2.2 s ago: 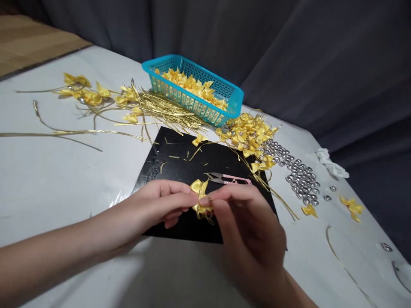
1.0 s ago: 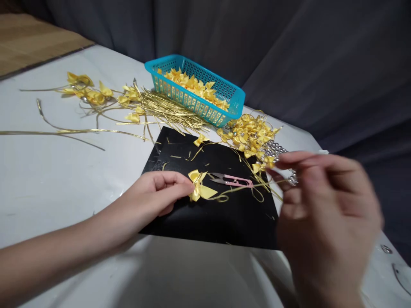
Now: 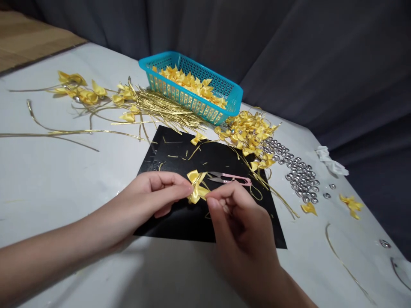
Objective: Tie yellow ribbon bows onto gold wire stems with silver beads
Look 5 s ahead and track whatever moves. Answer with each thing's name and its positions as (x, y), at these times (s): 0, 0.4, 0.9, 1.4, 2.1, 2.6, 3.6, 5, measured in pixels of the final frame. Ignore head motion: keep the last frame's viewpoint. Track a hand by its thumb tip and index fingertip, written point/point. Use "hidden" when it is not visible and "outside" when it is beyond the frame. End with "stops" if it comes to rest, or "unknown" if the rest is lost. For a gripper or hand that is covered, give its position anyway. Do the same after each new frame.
right hand: (207, 201)/(208, 212) (206, 198)/(207, 210) (208, 197)/(209, 211) (207, 198)/(209, 210) (209, 199)/(208, 211) (209, 197)/(208, 210) (206, 200)/(202, 205) (205, 190)/(204, 202)

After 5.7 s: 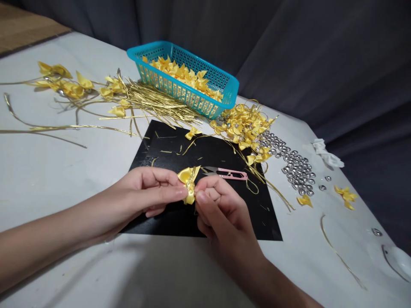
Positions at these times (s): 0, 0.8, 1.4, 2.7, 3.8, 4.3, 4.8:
left hand: (192, 191)/(186, 205) (191, 194)/(177, 205) stops
right hand: (198, 186)/(199, 200) (195, 186)/(196, 200) (195, 185)/(196, 198) (196, 186)/(195, 199) (198, 191)/(194, 199) (196, 192)/(192, 198) (194, 199)/(188, 198)

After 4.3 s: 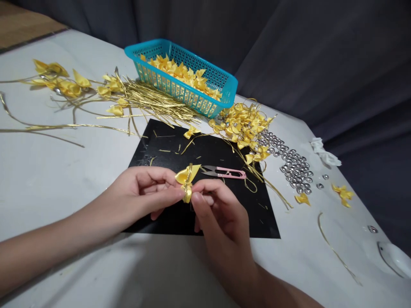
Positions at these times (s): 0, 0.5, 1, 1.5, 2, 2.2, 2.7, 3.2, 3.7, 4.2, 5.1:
left hand: (187, 192)/(176, 202) (186, 188)/(175, 202) (188, 193)/(180, 202) (186, 192)/(174, 203) (187, 193)/(175, 203) (186, 193)/(178, 203) (187, 194)/(178, 202) (185, 197)/(176, 203) (187, 196)/(175, 202) (186, 195)/(176, 206) (182, 185)/(168, 198)
right hand: (194, 191)/(190, 196) (193, 197)/(186, 196) (196, 199)/(187, 198) (196, 200)/(188, 199) (198, 201)/(190, 200) (197, 202)/(189, 202) (195, 203)/(188, 203) (194, 205)/(188, 203) (193, 202)/(188, 202) (199, 205)/(189, 203) (196, 209)/(190, 207)

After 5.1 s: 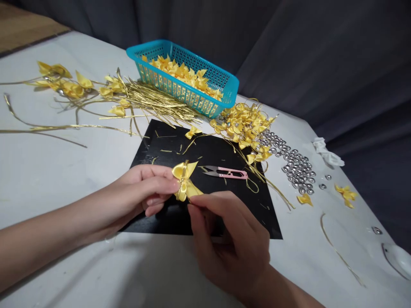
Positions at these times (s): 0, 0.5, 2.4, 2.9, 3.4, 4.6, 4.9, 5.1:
yellow satin ribbon bow: (184, 181) (185, 187) (189, 202) (192, 200) (187, 189) (184, 193) (180, 187) (179, 185)
thin gold thread with needle: hidden hidden hidden hidden (224, 231) (254, 203) (228, 216) (203, 229)
left hand: (184, 185)/(170, 199) (186, 194)/(176, 207) (185, 216)/(174, 216) (183, 210)/(174, 210) (185, 192)/(171, 203) (179, 204)/(170, 199) (178, 192)/(168, 197) (177, 186)/(168, 193)

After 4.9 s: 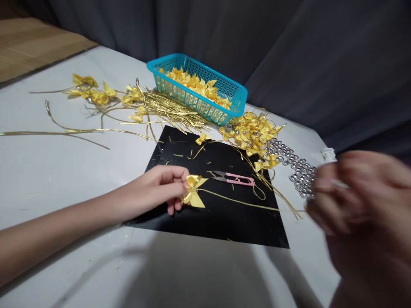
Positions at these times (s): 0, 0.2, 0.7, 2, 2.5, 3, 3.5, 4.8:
yellow satin ribbon bow: (193, 190) (193, 188) (195, 196) (197, 180) (199, 190) (198, 188) (200, 190) (207, 191)
thin gold thread with needle: (238, 219) (216, 228) (207, 228) hidden hidden (255, 249) (216, 213) (198, 184)
left hand: (192, 194)/(182, 198) (191, 189)/(183, 195) (196, 188)/(187, 200) (196, 186)/(190, 182) (198, 193)/(191, 191) (199, 191)/(191, 191) (200, 195)/(195, 191) (204, 194)/(204, 198)

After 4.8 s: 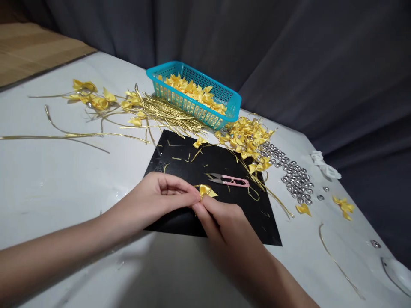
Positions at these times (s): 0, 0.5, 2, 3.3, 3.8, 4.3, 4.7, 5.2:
yellow satin ribbon bow: (205, 192) (204, 190) (193, 181) (204, 216) (202, 191) (201, 190) (200, 187) (198, 185)
thin gold thread with needle: (196, 186) (197, 181) (204, 189) (205, 198) (211, 195) (211, 195) (209, 193) (204, 192)
left hand: (202, 196)/(202, 199) (202, 192)/(202, 197) (195, 178)/(192, 186) (206, 207)/(200, 220) (200, 187)/(199, 191) (199, 185)/(199, 188) (196, 183)/(198, 185) (197, 181)/(197, 183)
right hand: (194, 204)/(196, 223) (203, 200)/(196, 216) (212, 197)/(213, 216) (214, 189)/(211, 196) (220, 197)/(210, 197) (224, 198)/(217, 206) (217, 196)/(210, 195) (214, 199)/(204, 203)

